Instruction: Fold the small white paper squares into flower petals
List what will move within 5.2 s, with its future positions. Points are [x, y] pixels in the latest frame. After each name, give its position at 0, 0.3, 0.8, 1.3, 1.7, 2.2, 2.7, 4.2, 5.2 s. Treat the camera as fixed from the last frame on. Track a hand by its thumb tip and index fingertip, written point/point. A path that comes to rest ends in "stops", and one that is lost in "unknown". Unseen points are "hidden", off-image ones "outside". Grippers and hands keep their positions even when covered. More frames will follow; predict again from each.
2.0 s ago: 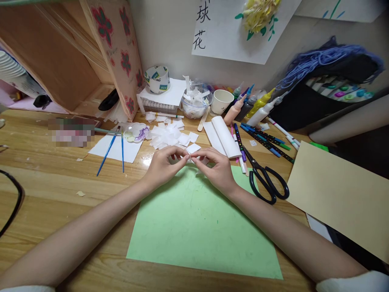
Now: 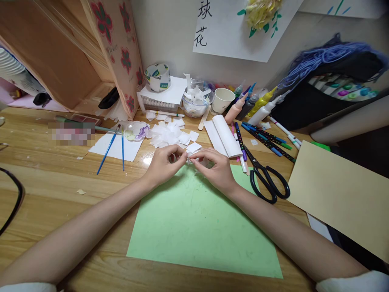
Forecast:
small white paper square: [189, 160] [188, 161] [187, 162] [188, 161] [192, 162] [194, 157] [204, 151] [195, 170] [199, 163]
left hand: [188, 155]/[186, 160] [186, 156]/[185, 162] [185, 158]/[184, 163] [186, 157]/[184, 162] [188, 163]/[187, 164] [181, 161]/[180, 161] [185, 162]/[184, 163] [174, 148]/[175, 149] [174, 149]/[175, 150]
right hand: [193, 160]/[189, 158] [193, 161]/[188, 160] [191, 162]/[188, 163] [192, 161]/[189, 161] [193, 159]/[192, 161] [203, 151]/[203, 155] [210, 147]/[208, 149] [191, 171]/[192, 165] [196, 161]/[197, 163]

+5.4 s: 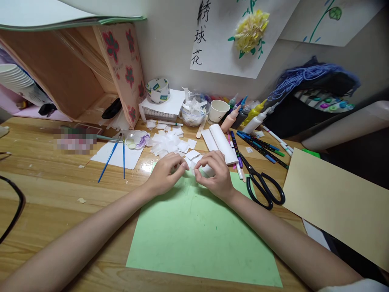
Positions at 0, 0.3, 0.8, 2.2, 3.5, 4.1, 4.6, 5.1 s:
small white paper square: [193, 166] [190, 174] [189, 167] [195, 160] [188, 162] [189, 166] stops
left hand: [186, 164]/[185, 172] [188, 169]/[183, 180] [183, 163]/[179, 172] [181, 156]/[177, 167] [187, 161]/[184, 162] [186, 165]/[185, 166] stops
right hand: [196, 169]/[197, 170] [194, 174]/[193, 175] [198, 170]/[199, 171] [202, 157]/[201, 168] [193, 167]/[187, 164] [193, 168]/[188, 167] stops

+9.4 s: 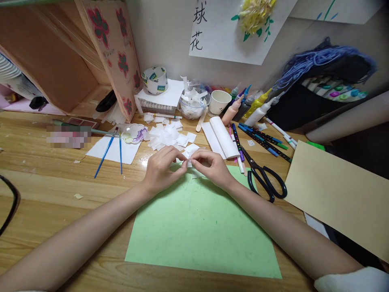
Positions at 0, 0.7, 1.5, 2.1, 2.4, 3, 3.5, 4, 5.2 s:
small white paper square: [189, 163] [190, 163] [190, 161] [197, 152] [196, 153] [191, 151] [189, 156] [191, 154] [189, 158]
left hand: [186, 162]/[184, 162] [188, 163]/[186, 162] [184, 162]/[182, 164] [172, 152]/[171, 156] [179, 155]/[178, 152] [180, 153]/[179, 155] [185, 155]/[186, 159] [188, 159]/[186, 162] [183, 163]/[181, 164]
right hand: [191, 161]/[188, 164] [191, 160]/[191, 163] [193, 158]/[195, 161] [203, 148]/[205, 151] [200, 151]/[202, 147] [197, 156]/[193, 147] [194, 155]/[192, 157] [194, 155]/[193, 159] [195, 156]/[194, 160]

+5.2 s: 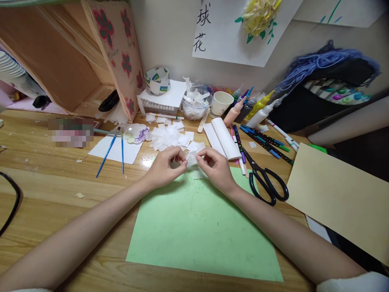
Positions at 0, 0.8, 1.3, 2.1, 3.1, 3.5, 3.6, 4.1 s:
right hand: [197, 157]/[196, 161] [196, 161]/[195, 159] [193, 164]/[192, 164] [194, 163]/[193, 164] [200, 155]/[200, 157] [193, 163]/[189, 163] [193, 163]/[188, 163] [200, 153]/[196, 156]

